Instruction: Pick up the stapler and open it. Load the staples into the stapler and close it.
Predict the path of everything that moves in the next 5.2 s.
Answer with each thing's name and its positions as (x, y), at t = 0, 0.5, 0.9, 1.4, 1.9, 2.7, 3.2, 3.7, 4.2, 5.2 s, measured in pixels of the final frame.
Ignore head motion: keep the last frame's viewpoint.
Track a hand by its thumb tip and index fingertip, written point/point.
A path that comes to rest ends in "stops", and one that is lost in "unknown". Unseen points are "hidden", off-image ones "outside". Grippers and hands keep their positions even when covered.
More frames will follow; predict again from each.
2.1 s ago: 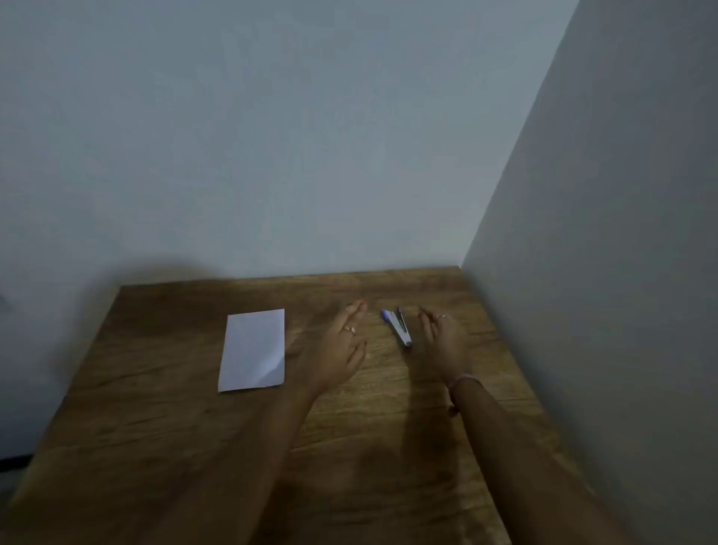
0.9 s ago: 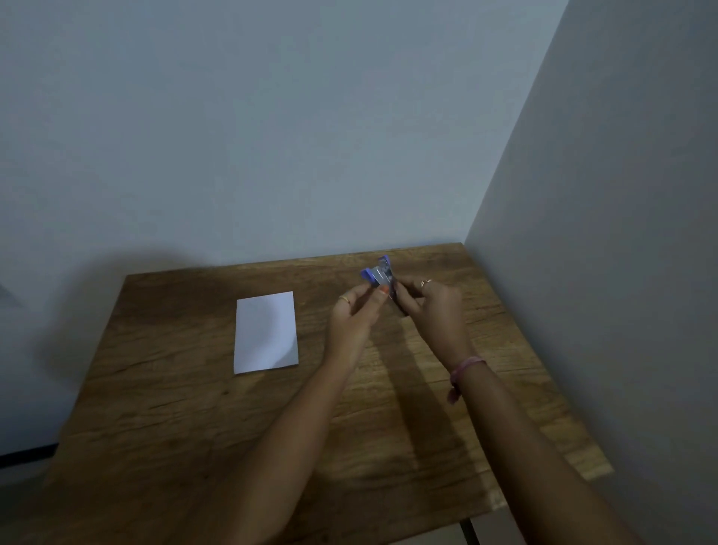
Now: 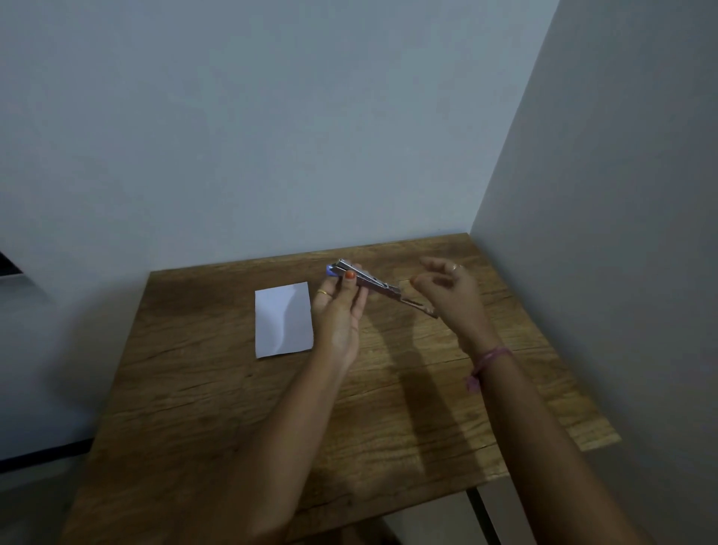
metal stapler with blue tips: (379, 285) (385, 305) (389, 306) (387, 291) (398, 315) (402, 328) (404, 333) (403, 339) (400, 343) (393, 353)
left hand: (353, 275)/(353, 264) (369, 274)/(375, 265) (374, 270)/(378, 263) (354, 264)/(362, 260) (391, 298)/(416, 302) (407, 304)/(415, 306) (408, 311)/(416, 315) (405, 316)/(413, 313) (398, 317)/(404, 320) (395, 338)/(397, 331)
right hand: (414, 277)/(420, 261) (372, 275)/(368, 274) (377, 277)/(388, 282) (414, 256)/(412, 259) (421, 260)/(412, 262) (420, 283)/(414, 278) (418, 300)/(413, 299) (419, 313)/(411, 309) (404, 333)/(401, 329) (437, 336)/(422, 300)

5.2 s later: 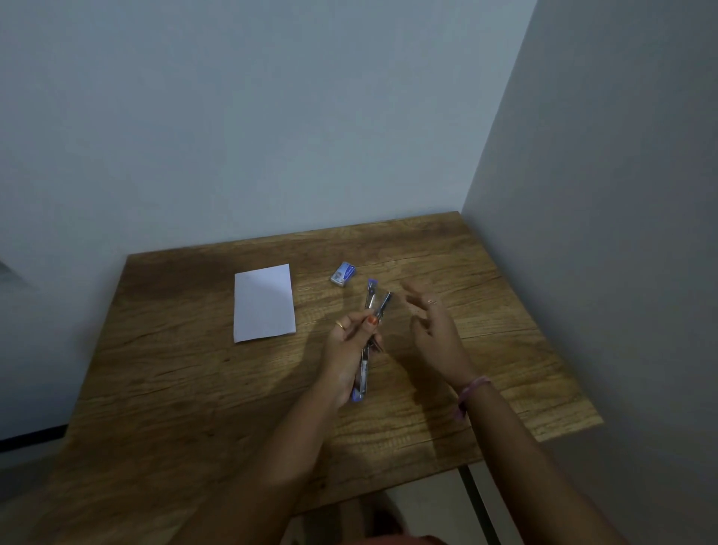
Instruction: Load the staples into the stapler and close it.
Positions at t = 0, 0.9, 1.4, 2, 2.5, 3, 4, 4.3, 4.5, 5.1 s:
metal stapler with blue tips: (368, 337) (362, 302) (361, 302) (359, 300) (359, 301) (369, 298) (380, 311) (412, 287) (408, 291) (407, 293)
left hand: (373, 322)/(376, 314) (363, 315)/(357, 294) (368, 312)/(359, 292) (368, 308)/(359, 286) (366, 312)/(359, 291) (371, 309)/(368, 289) (363, 303)/(370, 312) (336, 302)/(339, 300) (336, 303)/(343, 299) (346, 291)/(339, 265)
right hand: (416, 319)/(401, 282) (421, 311)/(422, 262) (425, 304)/(408, 250) (421, 307)/(396, 253) (417, 306)/(398, 253) (412, 301)/(405, 284) (422, 288)/(420, 289) (446, 287)/(447, 291) (438, 291)/(443, 297) (432, 312)/(441, 303)

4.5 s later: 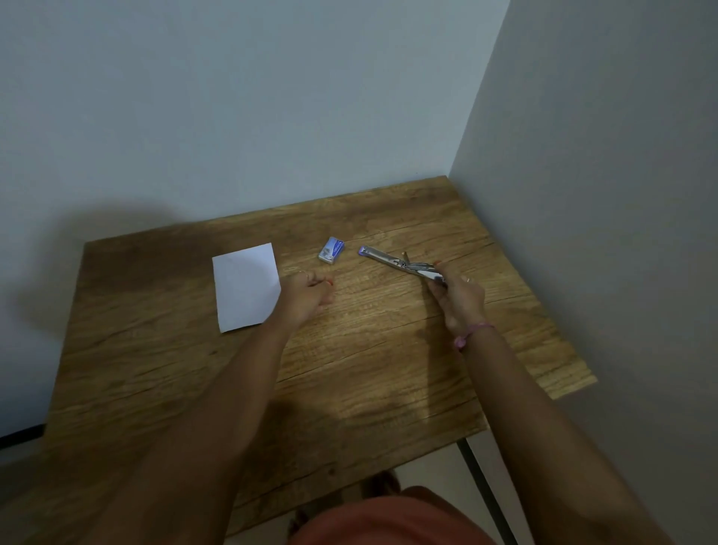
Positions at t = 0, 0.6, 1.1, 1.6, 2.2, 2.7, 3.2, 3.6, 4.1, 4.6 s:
small blue staple box: (331, 249) (332, 247) (336, 268) (336, 298) (335, 338) (336, 342) (348, 339) (339, 342) (325, 346) (349, 334)
left hand: (327, 282)/(334, 278) (336, 268)/(327, 241) (338, 280)/(337, 276) (333, 315)/(338, 307) (339, 353)/(323, 319) (338, 355)/(334, 328) (336, 350)/(335, 323) (336, 353)/(333, 320) (336, 354)/(336, 323) (339, 344)/(333, 313)
right hand: (434, 263)/(439, 269) (427, 285)/(437, 275) (423, 281)/(435, 275) (422, 286)/(434, 276) (366, 347)/(369, 337) (338, 343)/(345, 342) (367, 335)/(371, 343) (354, 335)/(355, 332) (336, 333)/(339, 327) (368, 360)/(373, 361)

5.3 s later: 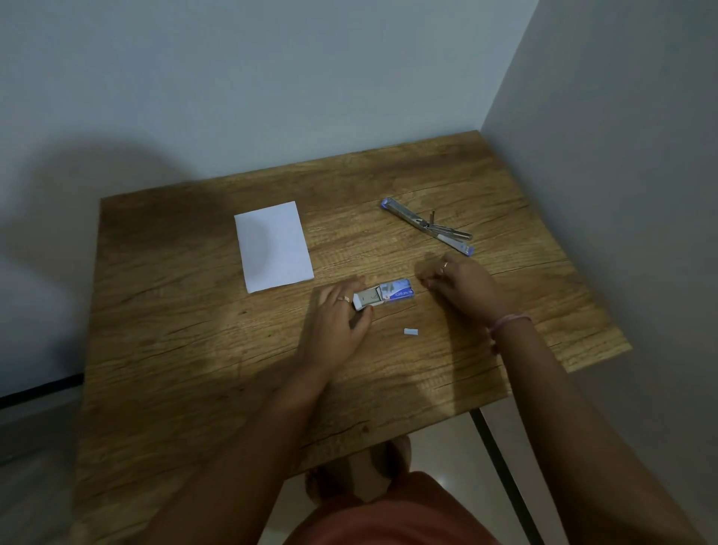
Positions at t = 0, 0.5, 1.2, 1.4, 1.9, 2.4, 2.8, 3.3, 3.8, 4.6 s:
small blue staple box: (384, 293) (382, 294) (383, 294) (384, 293) (377, 296) (374, 296) (375, 291) (353, 246) stops
strip of staples: (411, 331) (411, 331) (411, 331) (411, 331) (411, 331) (411, 331) (405, 331) (444, 295) (481, 260) (488, 232)
left hand: (368, 307)/(364, 278) (369, 305)/(364, 279) (369, 305)/(359, 271) (368, 306)/(350, 271) (362, 308)/(348, 276) (369, 308)/(363, 278) (366, 307)/(366, 282) (357, 259)/(340, 246) (436, 225)/(419, 213) (429, 213)/(428, 208)
right hand: (427, 282)/(423, 275) (411, 270)/(410, 271) (407, 279)/(403, 263) (411, 302)/(403, 268) (394, 304)/(393, 287) (390, 306)/(380, 279) (409, 336)/(406, 317) (421, 305)/(421, 302) (475, 265)/(476, 256) (491, 240)/(494, 226)

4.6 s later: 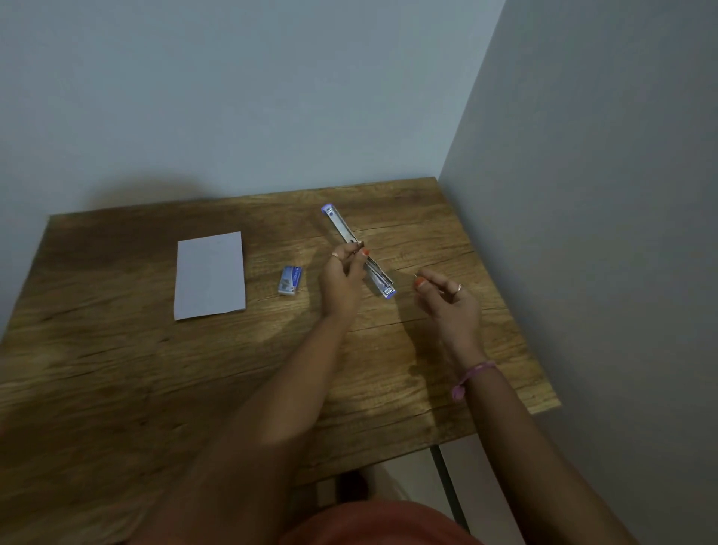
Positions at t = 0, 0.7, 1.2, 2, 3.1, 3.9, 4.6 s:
metal stapler with blue tips: (360, 252) (320, 237) (300, 239) (282, 237) (286, 250) (321, 277) (333, 293)
strip of staples: (417, 275) (347, 255) (330, 258) hidden hidden hidden hidden
left hand: (363, 252)/(363, 248) (333, 247)/(333, 236) (317, 248)/(319, 240) (284, 232)/(294, 227) (289, 249)/(240, 227) (324, 299)/(323, 271) (340, 315)/(346, 307)
right hand: (418, 283)/(420, 270) (362, 267)/(359, 251) (337, 272)/(334, 255) (357, 281)/(352, 257) (325, 308)/(342, 263) (346, 249)/(350, 231) (338, 260)/(320, 267)

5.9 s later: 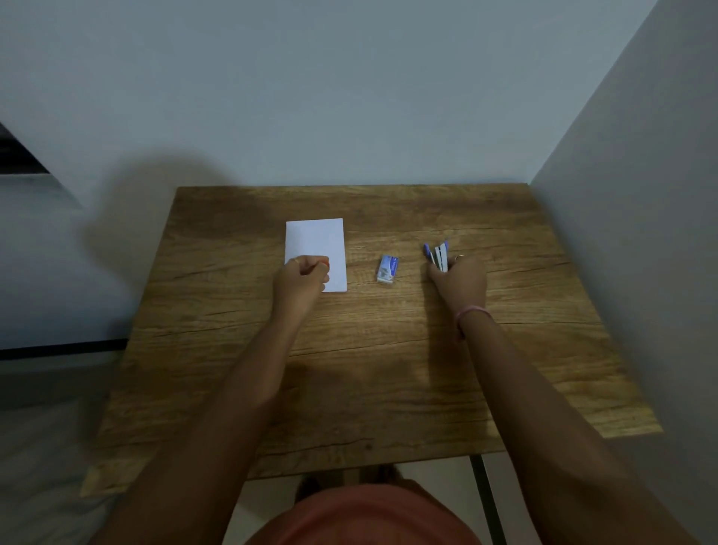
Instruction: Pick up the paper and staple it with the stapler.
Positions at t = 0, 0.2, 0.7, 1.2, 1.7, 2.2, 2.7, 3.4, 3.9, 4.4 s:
metal stapler with blue tips: (438, 257) (435, 258) (435, 258) (435, 258) (435, 258) (441, 258) (475, 272) (469, 278) (466, 281) (473, 285)
white paper: (316, 252) (316, 252) (315, 259) (382, 222) (408, 224) (406, 208) (428, 198) (461, 205) (473, 203) (467, 210)
left hand: (323, 260)/(325, 258) (293, 253)/(288, 249) (303, 263)/(286, 258) (349, 262)/(341, 240) (384, 259)/(379, 233) (393, 254)/(378, 223) (416, 257)/(404, 213) (438, 265)/(435, 212) (445, 272)/(383, 176) (439, 248)/(457, 247)
right hand: (430, 264)/(442, 276) (421, 246)/(434, 248) (335, 276)/(342, 266) (379, 255)/(376, 251) (438, 281)/(440, 270) (432, 271)/(444, 266) (449, 287)/(449, 267) (473, 255)/(447, 257) (465, 254)/(451, 265) (483, 252)/(452, 256)

